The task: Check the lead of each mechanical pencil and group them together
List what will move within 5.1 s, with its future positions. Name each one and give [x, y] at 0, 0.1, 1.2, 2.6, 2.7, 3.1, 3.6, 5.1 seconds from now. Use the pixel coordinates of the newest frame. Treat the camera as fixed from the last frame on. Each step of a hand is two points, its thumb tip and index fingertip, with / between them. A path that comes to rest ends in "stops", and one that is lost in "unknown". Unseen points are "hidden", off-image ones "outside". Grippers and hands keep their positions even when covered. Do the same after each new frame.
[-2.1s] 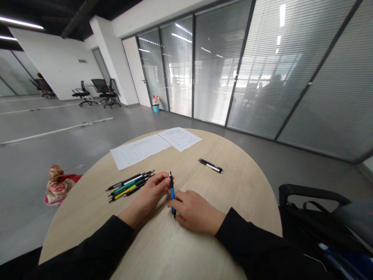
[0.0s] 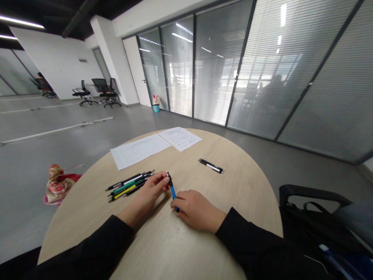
blue mechanical pencil: [173, 191] [172, 191] [193, 175] [209, 169] stops
left hand: [172, 179]/[170, 184] [172, 179]/[169, 184] [170, 179]/[167, 184] [169, 180]/[168, 184] [169, 180]/[168, 185] [170, 180]/[168, 186] [172, 182]/[169, 187] [139, 179]/[143, 179]
right hand: [177, 215]/[173, 209] [178, 215]/[173, 209] [203, 179]/[203, 180] [218, 174]/[219, 174] [218, 174]/[219, 174] [218, 173]/[219, 174] [216, 171]/[218, 172] [194, 192]/[193, 185]

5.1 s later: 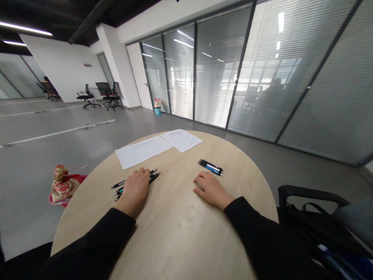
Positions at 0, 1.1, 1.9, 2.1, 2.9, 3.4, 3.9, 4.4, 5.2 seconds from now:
green mechanical pencil: [133, 187] [165, 182] [186, 184] [186, 185] [186, 182] [184, 183] [183, 180] stops
left hand: [144, 177]/[147, 177] [178, 187]/[184, 185] [177, 187]/[179, 190] [175, 188]/[174, 190] [173, 186]/[173, 185] [173, 185]/[172, 188] [171, 183]/[169, 185] [170, 183]/[168, 185] [170, 182]/[169, 183]
right hand: [195, 190]/[194, 184] [184, 191]/[178, 180] [184, 188]/[186, 188] [187, 188]/[188, 188] [190, 182]/[191, 184] [190, 185]/[189, 185] [196, 181]/[193, 181] [198, 179]/[194, 181] [199, 179]/[197, 179]

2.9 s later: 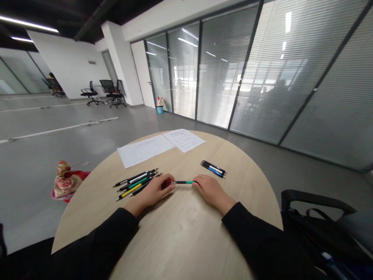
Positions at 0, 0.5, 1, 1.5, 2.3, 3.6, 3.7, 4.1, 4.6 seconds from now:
right hand: [192, 183]/[193, 185] [192, 186]/[191, 186] [199, 182]/[195, 182] [200, 181]/[197, 182] [201, 180]/[199, 180] stops

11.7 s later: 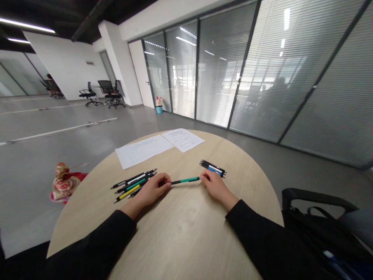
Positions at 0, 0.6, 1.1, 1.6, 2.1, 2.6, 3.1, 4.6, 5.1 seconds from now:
right hand: [202, 177]/[202, 181] [201, 176]/[202, 182] [201, 177]/[202, 182] [201, 176]/[203, 183] [201, 176]/[204, 184] [201, 176]/[204, 184] [201, 176]/[203, 184] [198, 180]/[199, 185] [197, 185]/[194, 188]

